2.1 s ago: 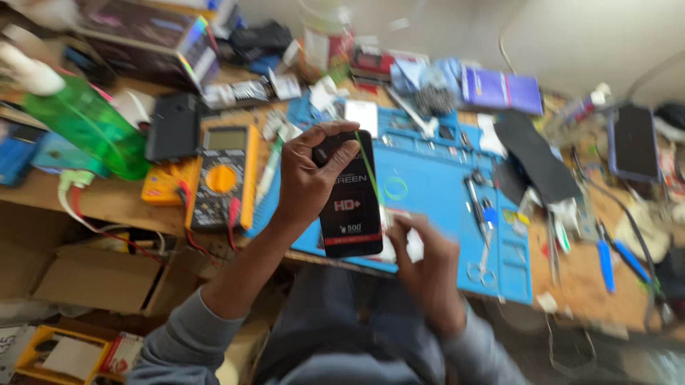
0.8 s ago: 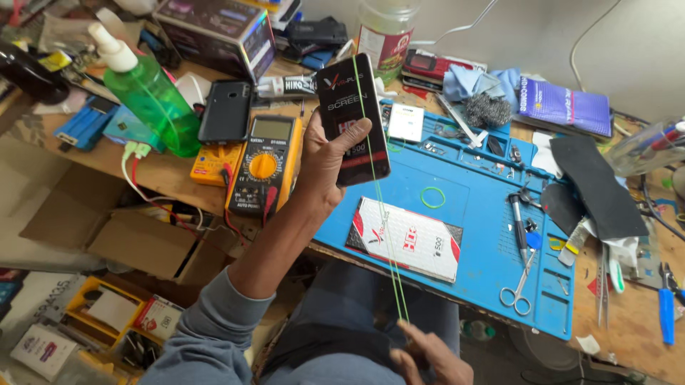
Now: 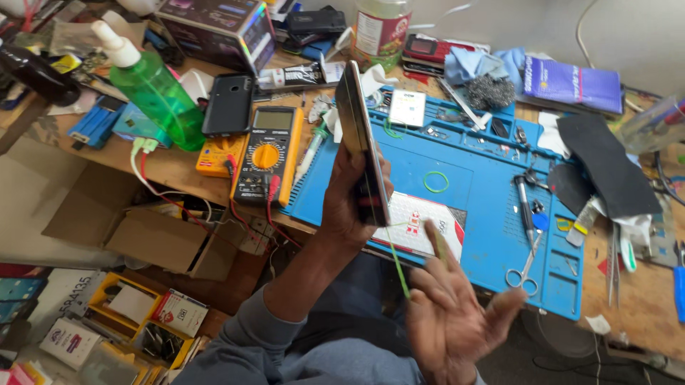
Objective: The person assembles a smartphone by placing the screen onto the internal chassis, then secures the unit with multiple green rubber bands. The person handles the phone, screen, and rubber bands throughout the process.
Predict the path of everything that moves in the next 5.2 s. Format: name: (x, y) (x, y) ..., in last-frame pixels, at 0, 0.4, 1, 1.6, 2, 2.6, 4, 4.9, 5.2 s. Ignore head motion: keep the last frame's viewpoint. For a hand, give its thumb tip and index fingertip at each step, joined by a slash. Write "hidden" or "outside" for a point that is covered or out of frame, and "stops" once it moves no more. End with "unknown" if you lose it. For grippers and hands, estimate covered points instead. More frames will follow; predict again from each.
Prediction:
smartphone with pale blue back: (364, 144) (405, 218) (418, 232) (417, 233) (375, 194) (364, 172) (392, 153) (351, 113) (335, 106)
green rubber band: (394, 248) (440, 227) (462, 230) (462, 227) (392, 199) hidden (375, 166) (333, 119) (318, 114)
green rubber band: (436, 181) (436, 181) (436, 181) (436, 181) (436, 181) (462, 172) (422, 194) (374, 206) (374, 210)
left hand: (356, 158)/(363, 137) (403, 240)/(392, 203) (416, 254)/(414, 216) (411, 254)/(406, 223) (393, 215)/(382, 180) (341, 150)/(356, 131) (377, 113)/(368, 95) (357, 113)/(350, 98) (340, 105)/(337, 91)
right hand: (529, 292)/(428, 231) (617, 265)/(450, 218) (599, 244)/(457, 210) (594, 241)/(456, 204) (521, 173)/(508, 171) (465, 172)/(462, 171) (436, 246)/(444, 242) (388, 333)/(407, 325) (430, 347)/(431, 337)

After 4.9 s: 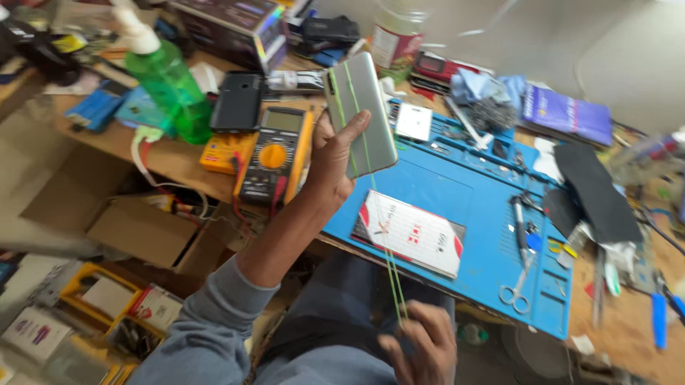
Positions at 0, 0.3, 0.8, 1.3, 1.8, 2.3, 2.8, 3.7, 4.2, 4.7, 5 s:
smartphone with pale blue back: (361, 115) (344, 108) (365, 138) (364, 172) (374, 159) (400, 242) (391, 206) (385, 195) (340, 189) (337, 180) (341, 188)
green rubber band: (342, 120) (326, 114) (336, 139) (347, 169) (356, 182) (366, 194) (374, 205) (373, 204) (326, 195) (322, 184) (326, 192)
green rubber band: (377, 209) (373, 214) (398, 269) (390, 247) (390, 265) (460, 244) (399, 204) (390, 193) (343, 187) (339, 177) (341, 185)
left hand: (367, 116)/(360, 101) (350, 107)/(346, 93) (362, 152)/(368, 123) (378, 191)/(366, 151) (370, 180)/(373, 142) (390, 257)/(396, 227) (397, 218)/(391, 185) (394, 192)/(380, 169) (343, 179)/(341, 160) (335, 180)/(332, 164) (337, 181)/(328, 160)
right hand: (382, 336)/(401, 328) (418, 351)/(419, 342) (520, 284)/(431, 234) (444, 301)/(393, 266) (497, 279)/(404, 235) (625, 294)/(449, 232) (473, 242)/(479, 222) (413, 246)/(433, 234) (436, 191)/(437, 177) (403, 102)/(399, 96) (412, 0)/outside

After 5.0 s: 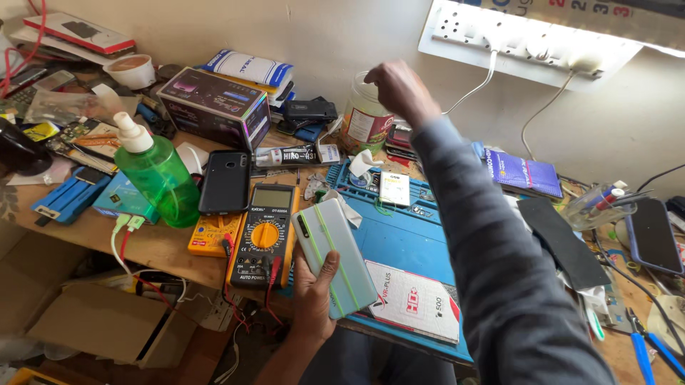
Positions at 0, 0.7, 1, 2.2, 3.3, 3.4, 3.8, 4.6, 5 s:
smartphone with pale blue back: (335, 258) (342, 259) (346, 274) (397, 275) (407, 311) (407, 310) (416, 302) (423, 276) (417, 268)
green rubber band: (321, 263) (329, 264) (332, 279) (380, 282) (389, 307) (389, 306) (395, 307) hidden hidden
green rubber band: (337, 257) (344, 257) (347, 271) (399, 281) (405, 312) (405, 312) (412, 309) (415, 293) (416, 286)
green rubber band: hidden (374, 87) (401, 145) (457, 244) (446, 237) (448, 239) (463, 238) (445, 263) (436, 269)
green rubber band: hidden (374, 87) (401, 149) (456, 248) hidden hidden hidden hidden (455, 253)
left hand: (332, 253)/(319, 229) (340, 254)/(320, 231) (345, 253)/(334, 234) (414, 236)/(405, 211) (437, 277)/(443, 252) (438, 277)/(442, 253) (444, 275)/(440, 251) (451, 267)/(452, 244) (444, 246)/(447, 233)
right hand: (381, 80)/(366, 79) (372, 75)/(368, 75) (413, 143)/(409, 137) (459, 243)/(450, 230) (455, 236)/(444, 241) (452, 238)/(443, 242) (467, 248)/(456, 226) (425, 275)/(429, 266) (422, 280)/(420, 274)

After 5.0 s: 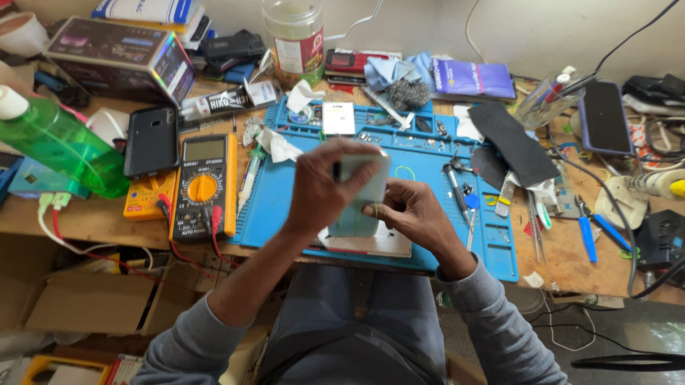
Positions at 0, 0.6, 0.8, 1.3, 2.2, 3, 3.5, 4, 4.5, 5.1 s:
smartphone with pale blue back: (359, 195) (330, 180) (331, 174) (283, 135) (265, 148) (334, 214) (349, 220) (356, 250) (358, 249) (366, 246)
green rubber band: hidden (316, 195) (316, 187) (267, 141) hidden hidden hidden (339, 242) (340, 242) (349, 239)
green rubber band: (354, 211) (332, 186) (332, 180) (282, 134) hidden hidden (347, 221) (354, 249) (355, 248) (364, 245)
green rubber band: (378, 192) (345, 175) (345, 171) (338, 222) (336, 249) (378, 192) (367, 223) (372, 254) (372, 253) (379, 251)
left hand: (377, 166)/(377, 152) (320, 128)/(314, 118) (324, 135)/(305, 112) (296, 144)/(286, 129) (259, 159)/(268, 150) (336, 235)/(321, 207) (355, 245)/(341, 215) (353, 277)/(352, 218) (354, 275)/(352, 205) (366, 266)/(361, 205)
right hand: (368, 206)/(369, 202) (364, 223)/(356, 230) (363, 222)/(356, 226) (373, 326)/(379, 306) (457, 252)/(364, 216) (511, 190)/(368, 181) (414, 175)/(397, 171) (389, 196)/(380, 183) (391, 193)/(390, 180) (405, 179)/(397, 172)

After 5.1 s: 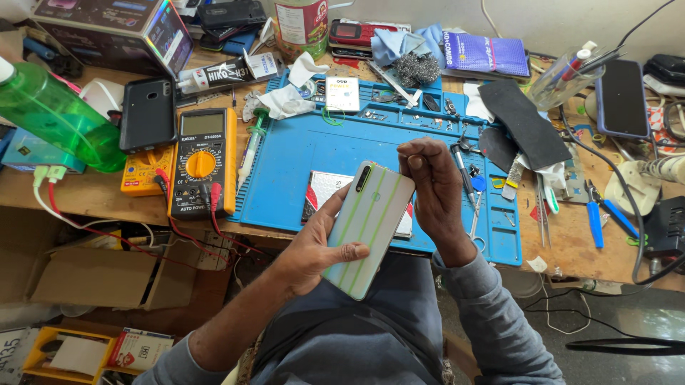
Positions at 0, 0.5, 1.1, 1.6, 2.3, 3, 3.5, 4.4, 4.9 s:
smartphone with pale blue back: (368, 230) (312, 172) (312, 176) (314, 176) (293, 167) (354, 183) (356, 189) (346, 196) (331, 182)
green rubber band: (351, 222) (298, 181) (301, 188) (303, 188) (280, 172) hidden hidden (340, 183) hidden
green rubber band: (366, 229) (311, 173) (311, 177) (312, 178) (292, 167) hidden hidden (346, 197) (330, 185)
green rubber band: (382, 235) (325, 164) (321, 167) (323, 167) (308, 160) hidden hidden (353, 209) (338, 194)
green rubber band: (408, 157) (408, 157) (408, 157) (408, 157) (408, 157) (435, 150) (391, 182) (377, 180) (374, 198)
left hand: (367, 251)/(364, 187) (291, 174)/(311, 145) (281, 170)/(316, 153) (277, 173)/(317, 152) (256, 170)/(298, 142) (353, 180)/(364, 167) (356, 188)/(382, 159) (352, 178)/(364, 159) (359, 172)/(356, 159)
right hand: (413, 161)/(404, 154) (380, 213)/(391, 202) (353, 217)/(364, 203) (360, 214)/(372, 198) (406, 177)/(404, 165) (445, 164)/(446, 158) (397, 195)/(401, 184) (389, 206)/(379, 217) (400, 243)/(395, 246)

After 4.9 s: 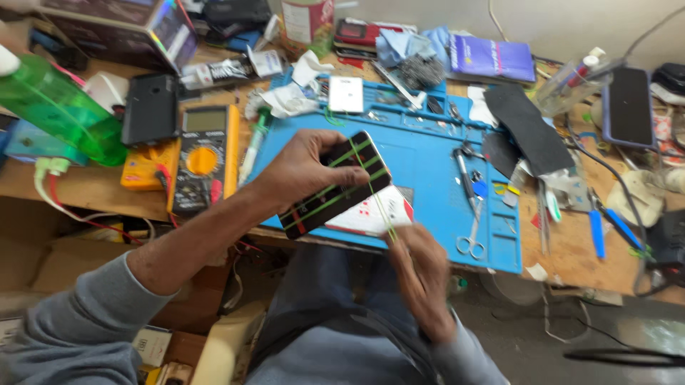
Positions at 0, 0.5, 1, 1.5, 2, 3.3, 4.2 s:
smartphone with pale blue back: (335, 186) (327, 171) (335, 213) (340, 212) (348, 208) (348, 209) (320, 177)
green rubber band: (378, 203) (409, 225) (387, 218) (413, 218) (383, 218) (391, 254) (379, 260)
left hand: (363, 176)/(361, 164) (339, 168)/(334, 143) (363, 244)/(364, 217) (373, 229)/(371, 198) (379, 224)/(385, 183) (362, 232)/(343, 198) (341, 199)/(335, 169)
right hand: (403, 249)/(398, 252) (535, 285)/(493, 256) (387, 270)/(367, 234) (410, 239)/(397, 202) (370, 242)/(375, 222) (517, 249)/(419, 221) (480, 315)/(430, 304)

